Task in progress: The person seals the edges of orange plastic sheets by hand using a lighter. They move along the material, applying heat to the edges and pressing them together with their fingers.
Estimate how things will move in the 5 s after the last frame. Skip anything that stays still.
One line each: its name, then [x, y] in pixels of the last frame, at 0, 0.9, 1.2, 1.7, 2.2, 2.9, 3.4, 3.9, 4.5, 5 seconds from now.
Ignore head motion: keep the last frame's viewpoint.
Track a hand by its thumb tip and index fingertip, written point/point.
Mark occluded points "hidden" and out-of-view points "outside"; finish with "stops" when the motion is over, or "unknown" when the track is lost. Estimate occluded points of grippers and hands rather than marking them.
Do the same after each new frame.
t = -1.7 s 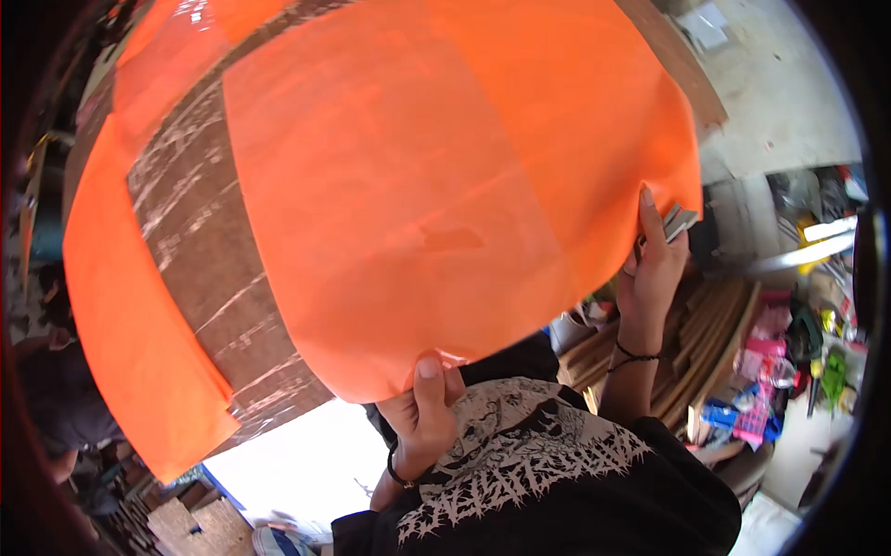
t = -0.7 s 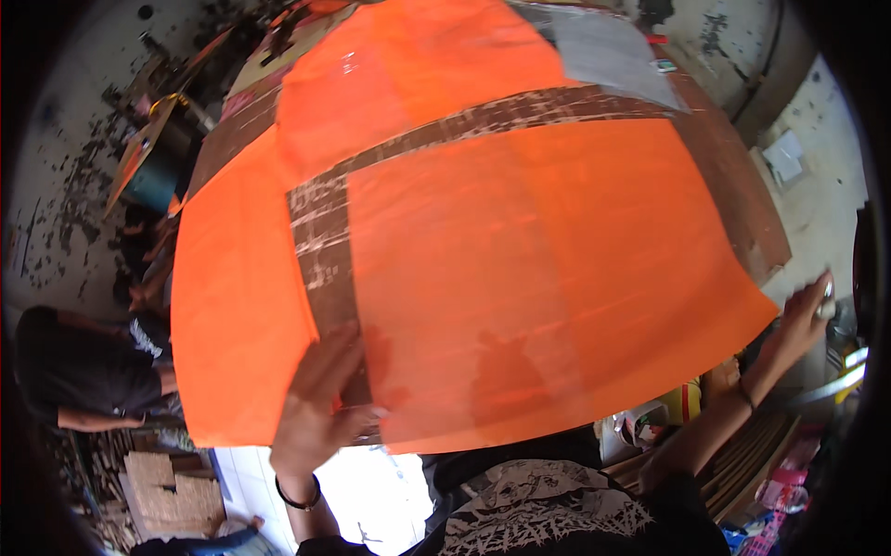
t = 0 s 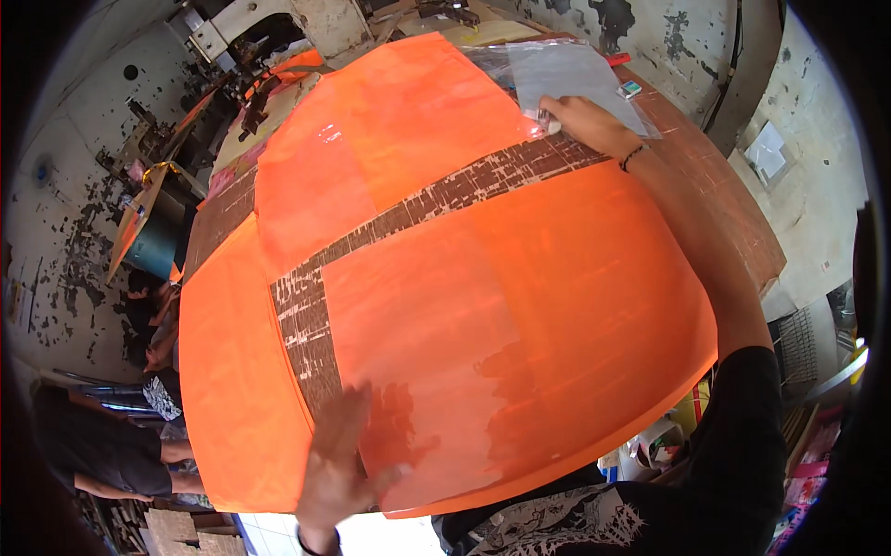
small metal stapler: [547, 122] [666, 131] [746, 149] [652, 431] [598, 447] [636, 431] [676, 372] [706, 434] [725, 394] [724, 394]
orange sheet with clear panel: [508, 334] [517, 330] [511, 326] [515, 329] [456, 331] [471, 348] [473, 345] [474, 352] [490, 354] [485, 359]
clear plastic film sheet: [574, 83] [563, 42] [676, 125] [590, 294] [551, 295] [558, 308] [557, 313] [566, 324] [582, 310] [586, 315]
left hand: [408, 457]/[364, 383] [365, 278]/[339, 248] [376, 271]/[351, 249] [314, 256]/[305, 268] [268, 289]/[272, 287] [501, 250]/[493, 195] [511, 212]/[470, 166] [527, 185]/[502, 180] [548, 163]/[546, 170] [536, 155]/[542, 161]
right hand: [560, 117]/[553, 105] outside [734, 147]/[737, 131] [637, 419]/[645, 406] [591, 430]/[596, 417] [612, 434]/[629, 415] [664, 360]/[679, 342] [683, 387]/[695, 406] [698, 385]/[709, 387] [694, 379]/[711, 385]

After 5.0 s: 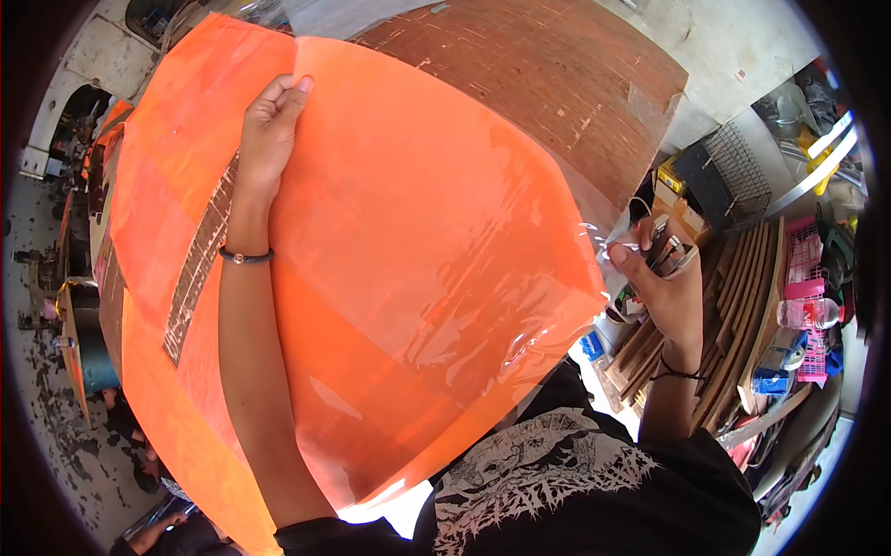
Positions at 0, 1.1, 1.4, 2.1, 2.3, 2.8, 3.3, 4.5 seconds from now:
small metal stapler: [665, 252] [659, 223] [660, 223] [664, 235] [663, 233] [661, 232] [664, 233] [665, 239]
left hand: [306, 77]/[319, 78] [327, 72]/[324, 84] [330, 75]/[334, 84] [321, 72]/[335, 77] [318, 74]/[329, 78] [320, 72]/[328, 75] [309, 73]/[316, 93] [336, 92]/[325, 98]
right hand: [614, 245]/[643, 245] [610, 237]/[634, 217] [614, 229]/[640, 223] [617, 239]/[646, 233] stops

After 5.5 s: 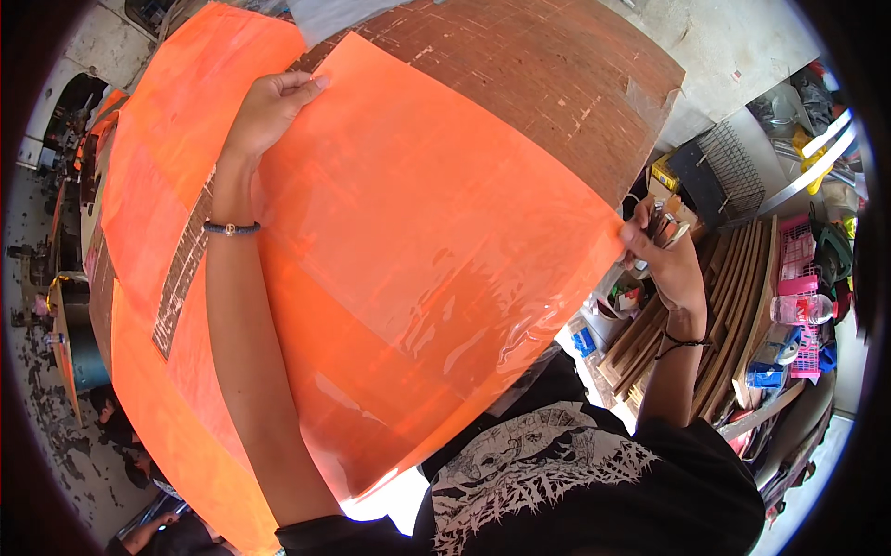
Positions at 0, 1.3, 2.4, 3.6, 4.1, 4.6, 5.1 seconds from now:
small metal stapler: [663, 227] [613, 314] [597, 332] [587, 351] [586, 354] [599, 179] [673, 116]
orange sheet with clear panel: [362, 292] [348, 309] [369, 322] [373, 330] [371, 331] [362, 327] [374, 270]
clear plastic film sheet: [439, 215] [428, 233] [438, 244] [444, 257] [441, 256] [437, 260] [518, 210]
left hand: [328, 74]/[321, 79] [263, 101]/[263, 84] [560, 350]/[567, 332] [554, 330]/[567, 329] [557, 330]/[571, 330] [558, 408]/[567, 390] [529, 410]/[538, 393]
right hand: [627, 218]/[644, 224] [569, 319]/[587, 298] [622, 308]/[582, 304] [582, 323]/[568, 328] [578, 318]/[562, 316] [571, 198]/[569, 155] [621, 109]/[632, 73]

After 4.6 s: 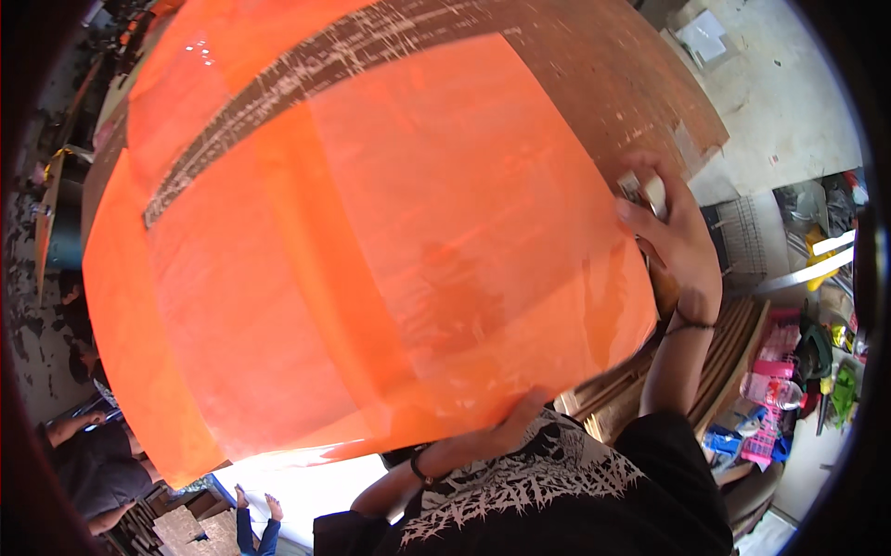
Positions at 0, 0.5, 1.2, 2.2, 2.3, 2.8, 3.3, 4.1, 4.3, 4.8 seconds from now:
small metal stapler: [642, 192] [718, 163] [615, 326] [544, 388] [543, 388] [540, 386] [541, 387] [629, 180] [578, 122] [668, 336]
orange sheet with clear panel: [376, 257] [415, 200] [401, 232] [412, 230] [411, 231] [406, 234] [406, 227] [396, 225] [374, 204] [483, 192]
clear plastic film sheet: [473, 215] [570, 189] [445, 284] [451, 278] [450, 278] [446, 278] [445, 275] [438, 299] [421, 284] [429, 209]
left hand: [541, 399]/[552, 386] [524, 384]/[536, 370] [365, 459]/[334, 399] [514, 355]/[524, 362] [515, 355]/[524, 364] [518, 355]/[526, 360] [524, 368]/[530, 354] [470, 403]/[479, 408] [474, 390]/[498, 396] [363, 322]/[396, 348]
right hand: [616, 198]/[619, 165] [678, 141]/[694, 118] [586, 314]/[621, 280] [549, 364]/[522, 360] [547, 363]/[521, 360] [543, 362]/[520, 354] [541, 362]/[521, 357] [609, 182]/[600, 154] [560, 149]/[557, 99] [655, 307]/[685, 281]

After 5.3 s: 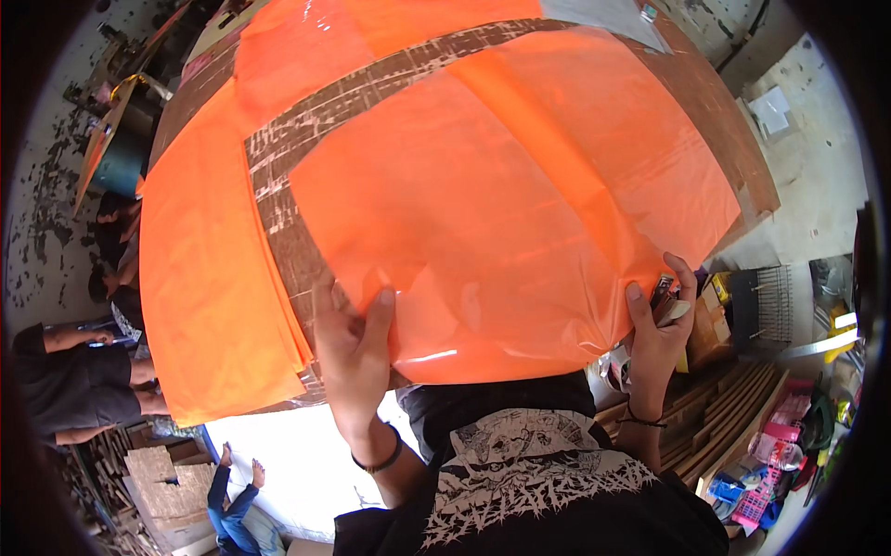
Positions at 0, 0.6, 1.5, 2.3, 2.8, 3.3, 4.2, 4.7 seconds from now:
small metal stapler: [665, 297] [625, 356] [544, 411] [542, 417] [667, 339] [724, 30] [510, 13] [499, 9]
orange sheet with clear panel: [522, 208] [492, 230] [508, 262] [505, 266] [504, 247] [423, 26] [364, 11] [364, 6]
clear plastic film sheet: [445, 236] [441, 244] [455, 267] [455, 273] [437, 264] [354, 162] [265, 52] [258, 41]
plain orange sheet: [209, 264] [209, 264] [209, 264] [209, 264] [209, 264] [209, 264] [209, 264] [191, 260]
left hand: [381, 281]/[349, 251] [436, 415]/[377, 388] [514, 380]/[526, 381] [521, 383]/[537, 376] [486, 410]/[492, 386] [112, 113]/[156, 64] [252, 175]/[233, 185] [276, 361]/[257, 324]
right hand: [635, 281]/[666, 254] [631, 369]/[640, 319] [546, 392]/[526, 372] [535, 391]/[523, 376] [688, 316]/[671, 289] unknown

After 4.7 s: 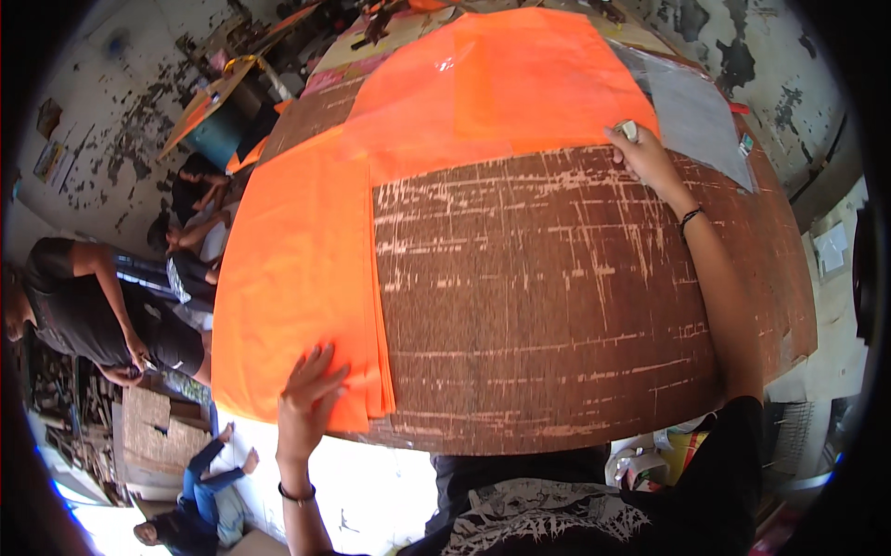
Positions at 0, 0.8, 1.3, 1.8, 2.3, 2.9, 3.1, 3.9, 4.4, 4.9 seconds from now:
small metal stapler: [628, 132] [639, 132] [707, 143] [695, 141] [703, 139] [726, 127] [730, 128] hidden [757, 304] [746, 265]
plain orange sheet: [295, 278] [436, 334] [579, 339] [574, 316] [567, 315] [573, 316] [573, 316] [576, 317] [585, 321] [585, 321]
clear plastic film sheet: [699, 121] [699, 121] [699, 121] [708, 114] [698, 109] [696, 110] [700, 112] [744, 62] [648, 286] [650, 261]
left hand: [350, 394]/[344, 358] [530, 253]/[496, 191] [574, 373]/[615, 291] [580, 305]/[610, 233] stops
right hand: [608, 126]/[617, 141] [628, 133]/[641, 142] [690, 145]/[709, 139] [683, 141]/[696, 135] [700, 141]/[704, 122] [702, 123]/[719, 121] [711, 112]/[722, 123] unknown

